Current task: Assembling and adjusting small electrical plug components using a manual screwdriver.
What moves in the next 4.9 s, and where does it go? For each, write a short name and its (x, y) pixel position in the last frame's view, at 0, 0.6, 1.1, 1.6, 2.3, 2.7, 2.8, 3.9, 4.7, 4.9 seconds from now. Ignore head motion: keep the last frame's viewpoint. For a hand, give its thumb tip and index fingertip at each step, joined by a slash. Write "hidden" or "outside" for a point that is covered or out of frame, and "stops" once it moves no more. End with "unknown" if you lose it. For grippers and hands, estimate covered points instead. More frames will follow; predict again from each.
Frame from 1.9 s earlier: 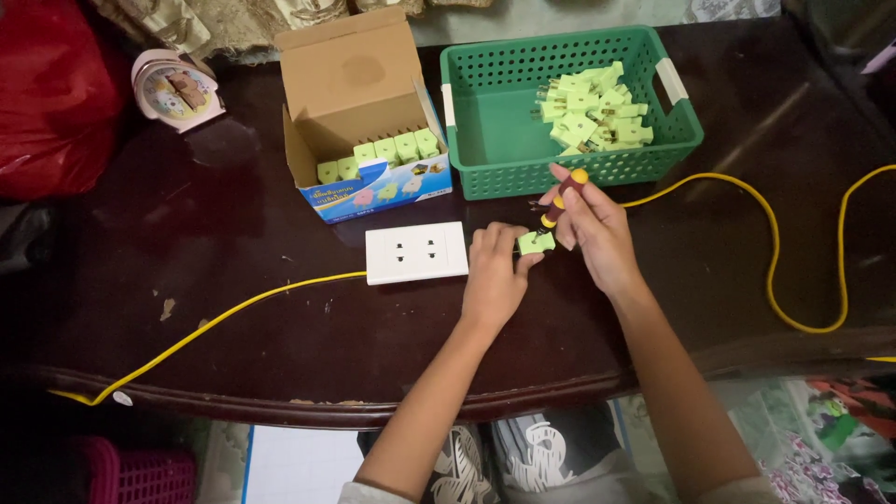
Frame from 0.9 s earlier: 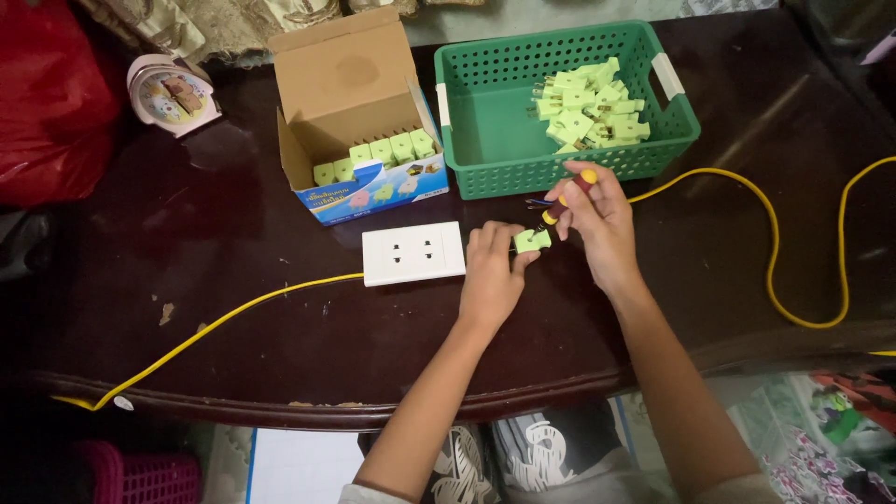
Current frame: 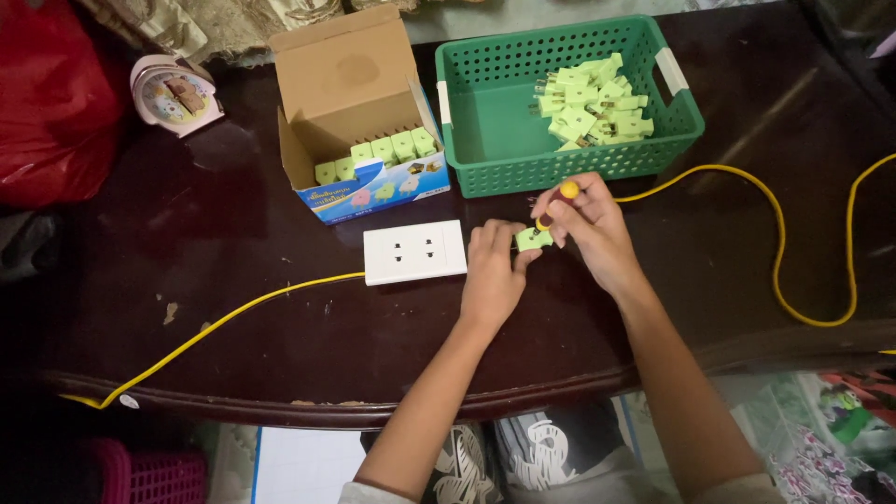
red and yellow screwdriver: (553, 209) (554, 204) (568, 194) (572, 188) (569, 198) (569, 199) (567, 199) (574, 195) (557, 192) (558, 192)
light green plug cover half: (533, 238) (533, 239) (533, 238) (534, 232) (539, 260) (540, 248) (554, 280) (546, 287) stops
light green plug base half: (533, 242) (533, 243) (533, 242) (533, 236) (538, 264) (546, 263) (541, 256) stops
small metal screw: hidden hidden hidden (531, 213) (529, 232) (529, 234) (529, 235) hidden (529, 235) (529, 235)
left hand: (539, 251)/(524, 232) (538, 251)/(523, 234) (539, 250)/(524, 233) (536, 244)/(526, 227) (545, 274)/(529, 255) (539, 263)/(530, 252) (547, 277)/(544, 276) (553, 261)/(525, 237) (510, 253)/(507, 256) (506, 245)/(507, 249)
right hand: (556, 202)/(558, 186) (555, 195)/(550, 184) (589, 175)/(575, 166) (595, 169)/(584, 165) (586, 169)/(581, 182) (582, 169)/(579, 183) (582, 169)/(579, 184) (596, 165)/(589, 178) (571, 186)/(561, 178) (566, 188)/(552, 165)

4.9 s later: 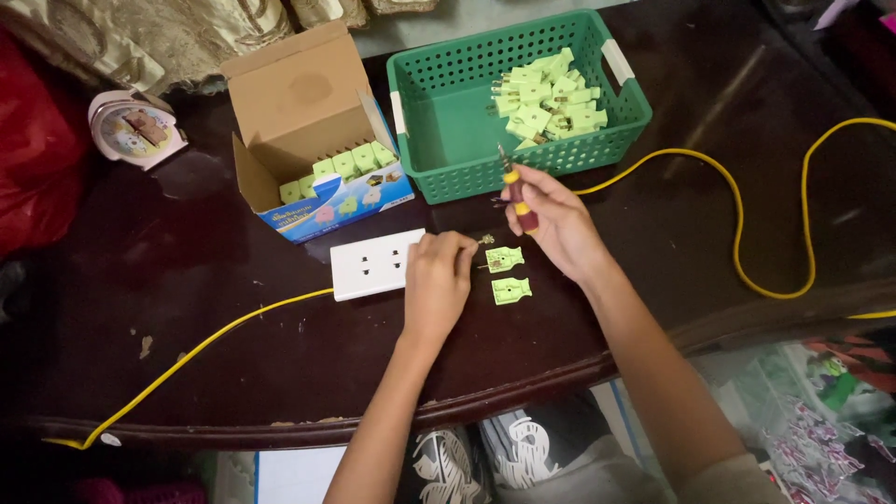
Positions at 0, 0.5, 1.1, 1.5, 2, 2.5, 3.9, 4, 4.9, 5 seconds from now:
red and yellow screwdriver: (517, 193) (524, 219) stops
brass plug prong: (484, 241) (479, 202) (485, 206) stops
left hand: (471, 250)/(473, 254) (476, 215)/(470, 206) (483, 219)/(481, 206) (479, 219)/(479, 207) (483, 222)/(483, 212) (480, 226)/(483, 221) stops
right hand: (523, 189)/(509, 168) (519, 223)/(513, 219) (519, 223)/(510, 225) (519, 222)/(507, 223) (522, 225)/(509, 223) (515, 235)/(523, 223) (510, 234)/(524, 218) (510, 234)/(525, 216) (509, 225)/(521, 220) (508, 226)/(521, 218)

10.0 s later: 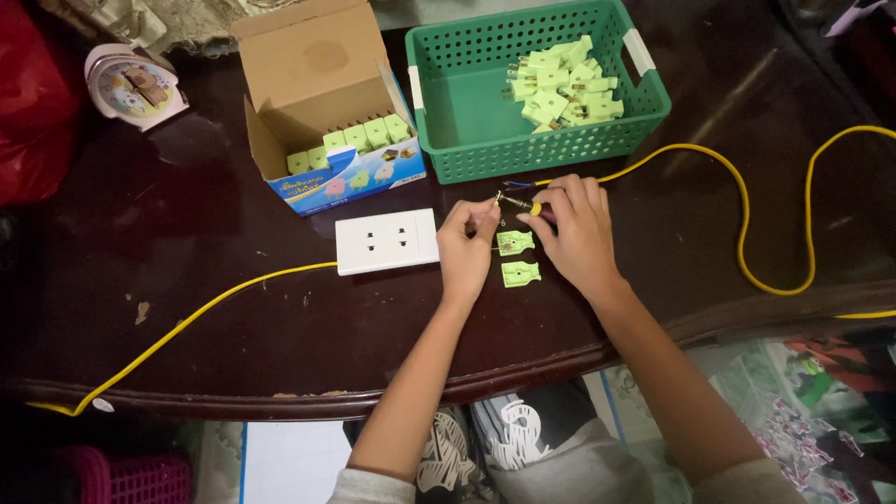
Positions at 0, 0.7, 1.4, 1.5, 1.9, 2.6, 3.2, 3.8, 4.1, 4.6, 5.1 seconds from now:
brass plug prong: (497, 197) (499, 198) (498, 197) (499, 197) (499, 198) (499, 198) (500, 196) (485, 218) stops
left hand: (496, 210)/(497, 204) (497, 210)/(498, 205) (495, 210)/(498, 204) (497, 211)/(498, 207) (496, 211)/(499, 205) (498, 210)/(499, 205) (497, 209)/(497, 204) (470, 222)/(474, 225) (479, 228)/(479, 228) (491, 242)/(488, 247) (494, 245)/(495, 250)

